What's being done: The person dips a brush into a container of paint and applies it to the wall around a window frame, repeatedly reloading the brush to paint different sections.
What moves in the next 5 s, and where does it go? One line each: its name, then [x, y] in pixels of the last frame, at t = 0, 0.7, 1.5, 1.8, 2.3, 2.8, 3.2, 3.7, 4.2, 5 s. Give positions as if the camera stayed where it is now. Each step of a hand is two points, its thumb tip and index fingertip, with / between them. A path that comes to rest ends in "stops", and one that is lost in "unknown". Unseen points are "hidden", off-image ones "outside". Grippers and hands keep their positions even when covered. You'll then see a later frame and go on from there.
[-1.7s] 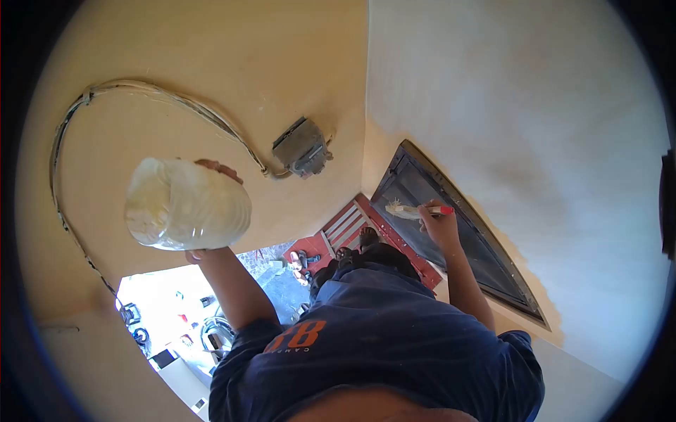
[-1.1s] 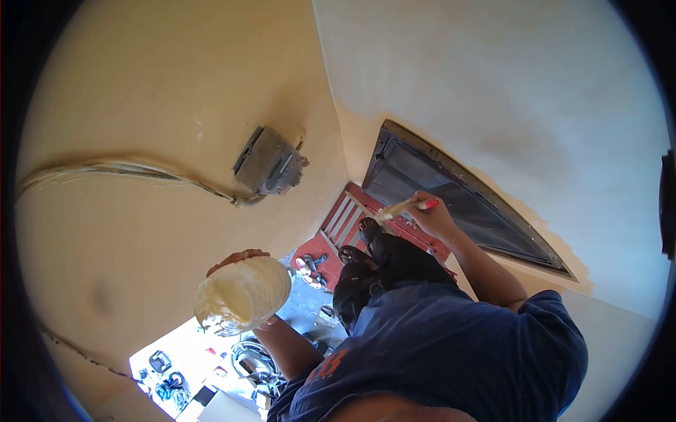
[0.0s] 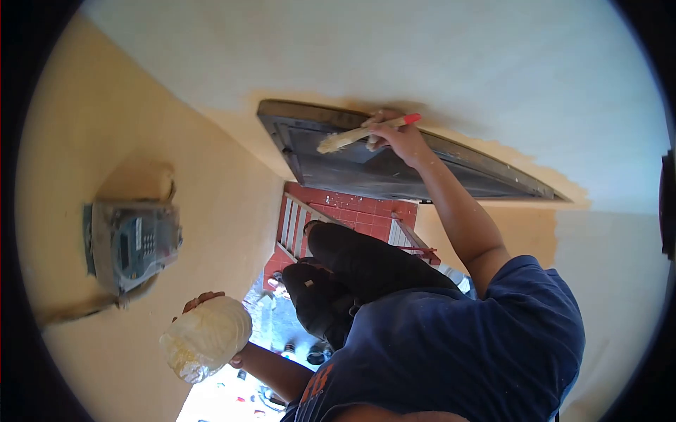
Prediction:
plastic paint container: [207, 338] [312, 356] [422, 334] [448, 308] [474, 279] [403, 300] [385, 303] [380, 304] [381, 314] [383, 317]
paintbrush with red-tipped handle: [365, 132] [404, 196] [481, 223] [497, 224] [498, 229] [471, 213] [452, 213] [454, 295] [428, 339] [413, 335]
left hand: [253, 372]/[175, 321] [346, 371]/[276, 324] [432, 363]/[412, 300] [451, 343]/[441, 275] [479, 307]/[469, 247] [423, 319]/[393, 288] [407, 316]/[362, 296] [395, 310]/[359, 302] [396, 320]/[360, 309] [397, 324]/[365, 313]
right hand: [370, 125]/[366, 126] [404, 189]/[405, 192] [487, 220]/[482, 220] [503, 221]/[499, 222] [505, 228]/[501, 227] [484, 209]/[478, 211] [470, 217]/[466, 205] [476, 298]/[476, 284] [432, 334]/[425, 345] [418, 333]/[409, 339]

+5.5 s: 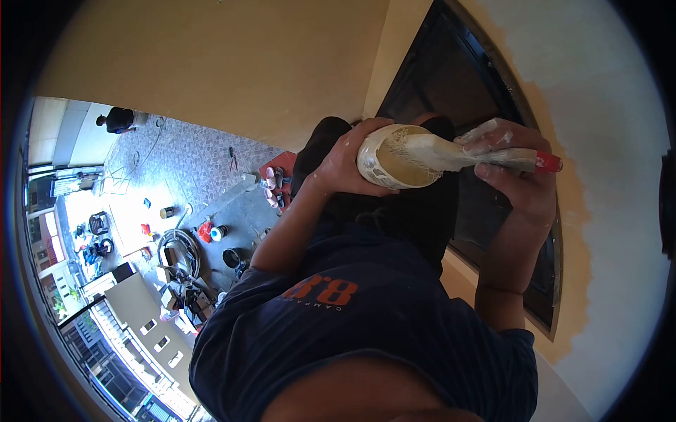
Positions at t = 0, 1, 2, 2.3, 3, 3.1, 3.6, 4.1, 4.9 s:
plastic paint container: [397, 157] [389, 152] [390, 165] [396, 171] [386, 164] [390, 169] [448, 157] [435, 195] [452, 214]
paintbrush with red-tipped handle: [470, 157] [435, 201] [446, 201] [446, 202] [437, 197] [441, 205] [487, 220] [471, 233] [480, 267]
left hand: [392, 193]/[391, 121] [388, 182]/[376, 125] [394, 206]/[393, 139] [395, 210]/[395, 137] [386, 195]/[380, 137] [388, 202]/[395, 146] [416, 208]/[437, 136] [418, 236]/[450, 168] [430, 254]/[469, 204]
right hand: [481, 168]/[482, 153] [430, 212]/[425, 191] [438, 229]/[440, 204] [440, 229]/[441, 207] [434, 224]/[431, 201] [436, 227]/[434, 210] [485, 226]/[489, 207] [466, 243]/[470, 230] [470, 280]/[477, 268]

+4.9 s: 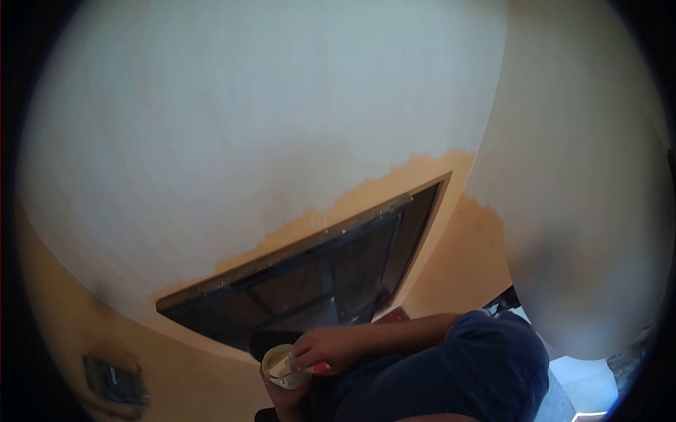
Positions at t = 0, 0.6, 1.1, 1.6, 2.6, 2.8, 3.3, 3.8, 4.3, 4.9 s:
plastic paint container: [285, 367] [290, 372] [256, 391] [233, 397] [234, 405] [235, 407] [232, 404] [230, 407] [235, 402] [232, 398]
paintbrush with red-tipped handle: [298, 366] [299, 356] [258, 356] [227, 364] [152, 314] [159, 307] [150, 311] [153, 314] [181, 311] [144, 314]
left hand: [316, 380]/[280, 353] [306, 384]/[265, 361] [282, 396]/[235, 384] [257, 401]/[213, 395] [255, 411]/[220, 406] [255, 412]/[220, 408] [252, 410]/[216, 405] [250, 412]/[212, 407] [252, 408]/[217, 402] [249, 404]/[217, 400]
right hand: [310, 370]/[297, 369] [313, 363]/[305, 359] [273, 357]/[265, 349] [237, 362]/[229, 354] [161, 315]/[153, 316] [169, 309]/[163, 311] [159, 314]/[153, 315] [162, 319]/[156, 319] [184, 314]/[179, 308] [148, 318]/[142, 312]

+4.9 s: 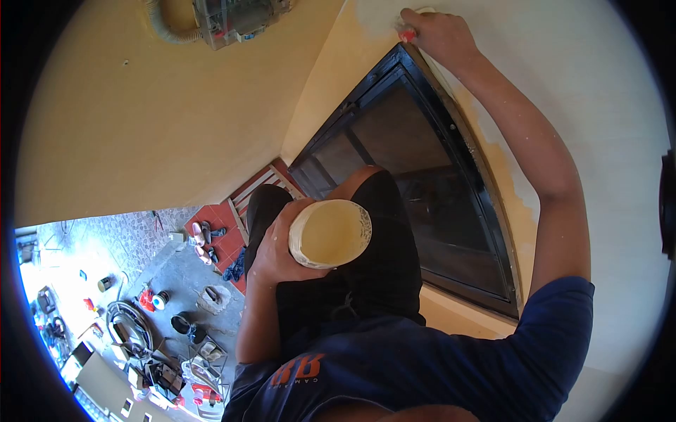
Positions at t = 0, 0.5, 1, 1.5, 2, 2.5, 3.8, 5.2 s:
plastic paint container: [330, 233] [345, 238] [325, 236] [329, 236] [325, 233] [329, 236] [342, 241] [341, 242]
paintbrush with red-tipped handle: [412, 26] [424, 46] [432, 96] [414, 63] [450, 111] [438, 82] [472, 133] [476, 164]
left hand: [330, 264]/[310, 203] [340, 271]/[323, 206] [323, 267]/[301, 205] [325, 265]/[308, 205] [323, 264]/[302, 203] [326, 266]/[306, 207] [335, 271]/[321, 207] [336, 271]/[322, 212]
right hand: [408, 35]/[415, 24] [430, 40]/[416, 29] [442, 97]/[442, 92] [422, 59]/[417, 52] [462, 115]/[462, 110] [447, 76]/[440, 72] [486, 136]/[485, 134] [489, 163]/[486, 158]

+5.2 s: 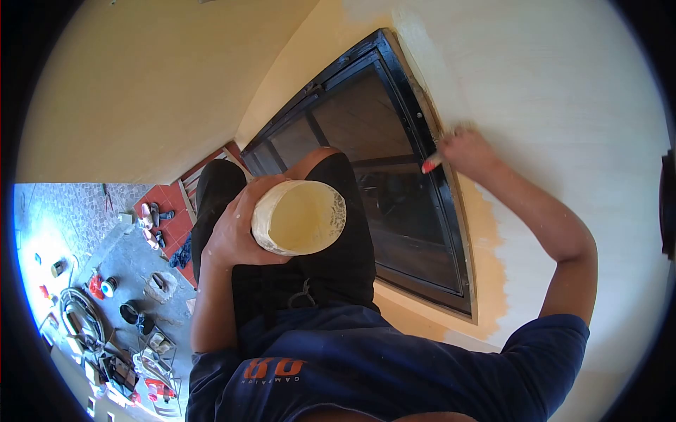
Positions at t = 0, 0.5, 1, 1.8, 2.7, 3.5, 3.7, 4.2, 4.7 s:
plastic paint container: [299, 217] [296, 218] [295, 216] [298, 233] [409, 275] [471, 273] [468, 279] [425, 268] [387, 269]
paintbrush with red-tipped handle: [440, 154] [415, 28] [431, 129] [471, 253] [437, 290] [431, 313] [432, 313] [455, 297] [474, 252]
left hand: [291, 250]/[281, 181] [292, 249]/[279, 179] [287, 249]/[278, 179] [303, 280]/[300, 209] [401, 315]/[407, 225] [456, 308]/[472, 227] [456, 314]/[478, 233] [412, 312]/[434, 235] [376, 318]/[398, 243]
right hand: [454, 154]/[451, 150] [424, 40]/[424, 37] [443, 129]/[440, 125] [471, 248]/[473, 244] [443, 296]/[441, 290] [436, 316]/[433, 310] [437, 317]/[435, 312] [458, 305]/[461, 299] [483, 259]/[483, 250]

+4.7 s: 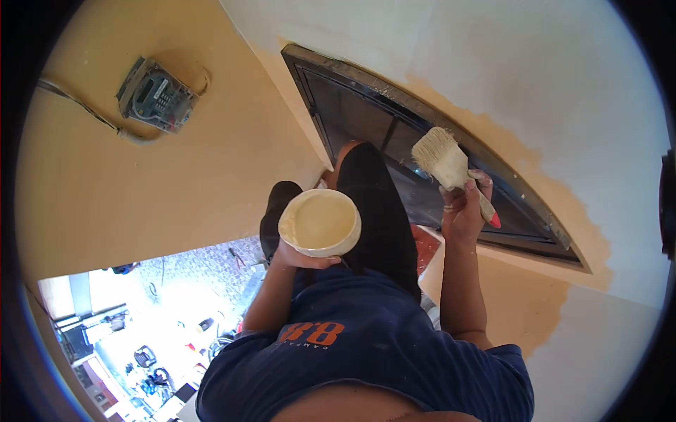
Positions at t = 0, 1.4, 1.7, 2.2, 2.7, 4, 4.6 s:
plastic paint container: [319, 224] [263, 237] [263, 233] [270, 233] [269, 243] [279, 241] [303, 245]
paintbrush with red-tipped handle: [456, 176] [362, 123] [368, 90] [438, 132] [349, 74] [456, 138] [451, 196]
left hand: [331, 268]/[319, 200] [269, 263]/[262, 209] [272, 248]/[270, 205] [275, 254]/[270, 204] [282, 269]/[281, 212] [288, 272]/[276, 212] [306, 281]/[304, 217]
right hand: [471, 180]/[472, 169] [351, 139]/[360, 128] [358, 108]/[369, 94] [426, 144]/[441, 133] [339, 97]/[355, 81] [443, 157]/[458, 143] [451, 203]/[452, 190]

